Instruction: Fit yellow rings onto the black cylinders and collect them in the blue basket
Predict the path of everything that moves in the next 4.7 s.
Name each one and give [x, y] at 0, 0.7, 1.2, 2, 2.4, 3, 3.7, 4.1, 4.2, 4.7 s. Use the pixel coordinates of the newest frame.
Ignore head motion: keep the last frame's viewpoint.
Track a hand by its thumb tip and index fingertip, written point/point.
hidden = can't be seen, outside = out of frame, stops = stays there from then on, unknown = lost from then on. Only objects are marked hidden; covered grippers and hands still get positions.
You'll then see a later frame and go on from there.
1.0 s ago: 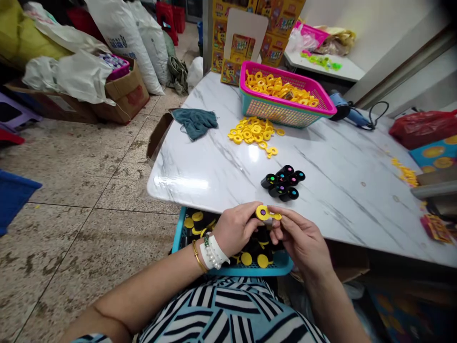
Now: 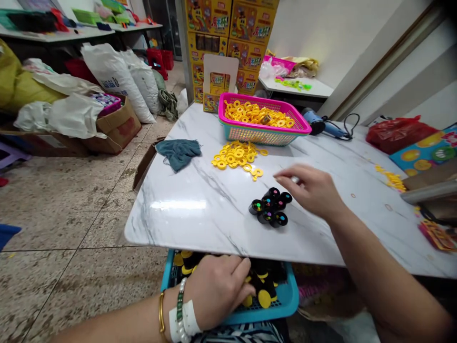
black cylinder with green dot: [256, 207] [235, 229] [237, 236] [242, 249] [242, 247] [244, 250] [247, 253] [242, 252] [243, 256] hidden
yellow ring with tab: [257, 173] [322, 214] [298, 226] [248, 251] [247, 247] [243, 242] [244, 249] [242, 245] [243, 249] hidden
left hand: [252, 284]/[249, 265] [238, 243]/[240, 229] unknown
right hand: [278, 184]/[275, 184] [317, 220]/[328, 223] unknown

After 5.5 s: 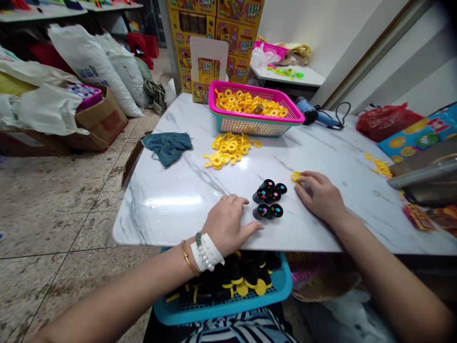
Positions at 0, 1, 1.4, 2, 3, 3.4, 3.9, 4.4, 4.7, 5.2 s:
black cylinder with purple dot: [261, 211] [240, 238] [238, 242] [243, 238] hidden hidden hidden hidden hidden hidden
black cylinder with blue dot: [275, 211] [275, 211] [275, 211] [275, 211] [275, 211] [271, 214] [239, 211] [204, 219] [221, 229] [245, 236]
yellow ring with tab: [296, 176] [248, 235] [247, 234] [246, 233] hidden hidden hidden hidden hidden hidden
yellow ring with tab: hidden hidden hidden hidden hidden hidden hidden [209, 169] [230, 216] [264, 236]
left hand: [262, 224]/[249, 204] [252, 240]/[248, 231] [251, 242]/[246, 247] [250, 244]/[249, 231] [209, 267]/[214, 247] [250, 240]/[244, 232] [245, 221]/[242, 207] [215, 224]/[212, 208] [231, 237]/[227, 216] [251, 244]/[246, 229]
right hand: [297, 188]/[296, 182] [251, 230]/[260, 236] [249, 229]/[257, 232] [258, 230]/[255, 233] [256, 274]/[241, 265] [273, 220]/[281, 213] [252, 223]/[243, 225] [211, 169]/[210, 168] [237, 215]/[231, 205] [266, 233]/[265, 228]

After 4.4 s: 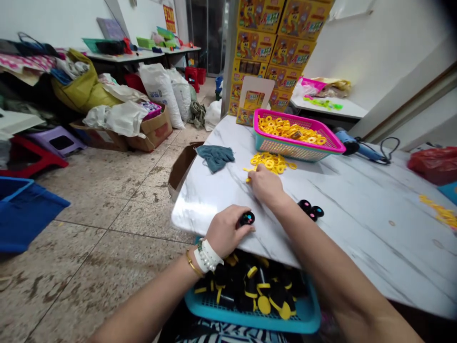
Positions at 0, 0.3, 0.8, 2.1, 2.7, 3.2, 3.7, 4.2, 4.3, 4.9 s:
black cylinder with blue dot: [246, 219] [260, 231] [281, 243] [277, 243] [284, 245] [276, 244] [283, 239] hidden hidden hidden
yellow ring with tab: [249, 179] [270, 221] [299, 249] [284, 242] [287, 241] [281, 242] [287, 234] hidden hidden hidden
left hand: [253, 226]/[252, 212] [266, 242]/[265, 223] [285, 254]/[281, 239] [290, 251]/[284, 246] [290, 250]/[287, 237] [286, 249]/[281, 246] [283, 247]/[275, 241] [236, 270]/[256, 258] [233, 267]/[255, 255] [268, 265]/[259, 267]
right hand: [252, 179]/[249, 178] [277, 221]/[272, 212] [301, 247]/[300, 242] [287, 234]/[293, 241] [304, 235]/[296, 243] [280, 234]/[287, 237] [280, 235]/[285, 237] [306, 261]/[300, 253] [332, 231]/[329, 219] [322, 219]/[317, 203]

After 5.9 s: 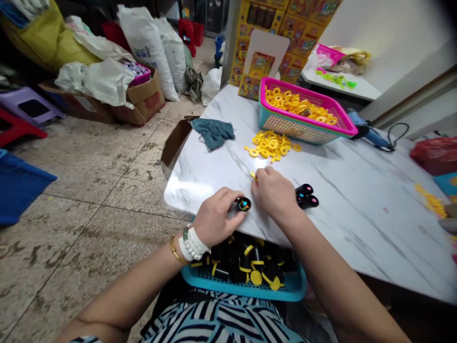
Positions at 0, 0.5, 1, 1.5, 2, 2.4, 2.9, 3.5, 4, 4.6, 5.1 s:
black cylinder with blue dot: [241, 204] [247, 209] [248, 216] [249, 213] [253, 218] [252, 218] [251, 218] hidden hidden hidden hidden
black cylinder with blue dot: [299, 198] [299, 198] [299, 198] [299, 198] [299, 198] [299, 198] [299, 198] [299, 198] [299, 198] [274, 220] [271, 223]
yellow ring with tab: [253, 176] [257, 233] [256, 215] [254, 210] [256, 213] [256, 213] [255, 213] hidden hidden hidden hidden
yellow ring with tab: hidden hidden hidden hidden hidden hidden hidden hidden [296, 155] [335, 237] [279, 222]
left hand: [244, 211]/[247, 200] [250, 216]/[251, 204] [255, 219]/[255, 210] [260, 214]/[254, 217] [258, 221]/[259, 208] [256, 221]/[258, 212] [257, 220]/[254, 215] [249, 256]/[253, 243] [301, 209]/[290, 188] [277, 229]/[278, 214] [281, 229]/[275, 223]
right hand: [257, 181]/[258, 179] [264, 244]/[256, 221] [258, 209]/[265, 213] [258, 206]/[264, 209] [258, 210]/[262, 213] [268, 207]/[263, 211] [250, 209]/[254, 209] [299, 148]/[296, 147] [300, 160]/[294, 156] [340, 234]/[328, 229] [283, 220]/[287, 222]

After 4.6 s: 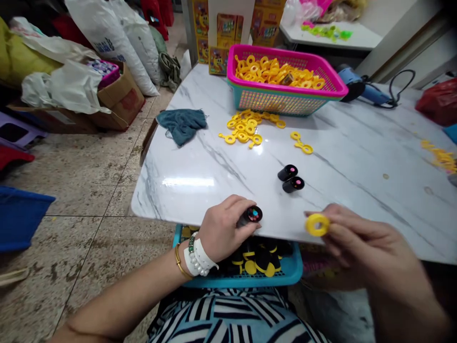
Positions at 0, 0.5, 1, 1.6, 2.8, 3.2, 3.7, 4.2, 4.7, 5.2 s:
black cylinder with pink dot: [293, 184] [293, 184] [293, 184] [293, 184] [293, 184] [293, 184] [277, 195] [248, 210] stops
yellow ring with tab: [317, 225] [257, 216] [257, 214] [254, 215] hidden hidden hidden hidden hidden hidden
yellow ring with tab: [306, 149] [306, 149] [306, 149] [306, 149] [306, 149] [306, 149] [306, 149] [318, 175] [256, 214] [253, 208]
left hand: [255, 223]/[256, 207] [260, 223]/[254, 216] [256, 209]/[257, 214] [261, 225]/[258, 214] [224, 258]/[239, 237] [243, 250]/[251, 223] [283, 208]/[276, 189] [253, 217]/[251, 203] [256, 219]/[253, 210] [255, 211]/[252, 214]
right hand: [321, 222]/[310, 216] [259, 215]/[266, 214] [255, 211]/[265, 210] [255, 216]/[264, 214] [241, 255]/[232, 247] [301, 215]/[293, 202] [300, 176]/[293, 177] [314, 173]/[315, 175] [255, 203]/[252, 200] [254, 204]/[254, 205]

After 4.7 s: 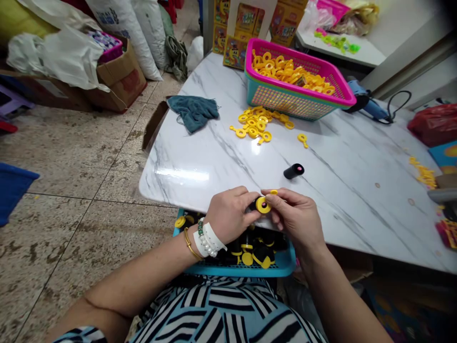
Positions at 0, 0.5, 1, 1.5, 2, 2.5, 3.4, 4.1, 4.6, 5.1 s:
black cylinder with pink dot: [255, 205] [256, 201] [261, 210] [257, 224] hidden hidden hidden hidden hidden hidden
black cylinder with pink dot: [294, 171] [294, 171] [294, 171] [294, 171] [267, 178] [248, 188] [253, 194] [255, 194] [253, 194] [250, 198]
yellow ring with tab: [263, 205] [261, 199] [264, 206] [261, 219] hidden hidden hidden hidden hidden hidden
yellow ring with tab: [302, 138] [302, 138] [302, 138] [302, 138] [302, 138] [294, 149] [268, 204] [256, 191] [257, 191] [253, 195]
left hand: [263, 210]/[260, 201] [264, 201]/[260, 205] [265, 212]/[262, 203] [257, 229]/[257, 221] [251, 218]/[253, 193] [255, 197]/[254, 181] [255, 201]/[253, 191] [258, 202]/[250, 195] stops
right hand: [265, 194]/[260, 192] [264, 194]/[262, 196] [268, 196]/[265, 199] [274, 199]/[272, 192] [268, 185]/[264, 171] [292, 158]/[289, 149] [270, 206]/[270, 202] [256, 186]/[257, 188] [256, 188]/[259, 190] [255, 190]/[256, 187]

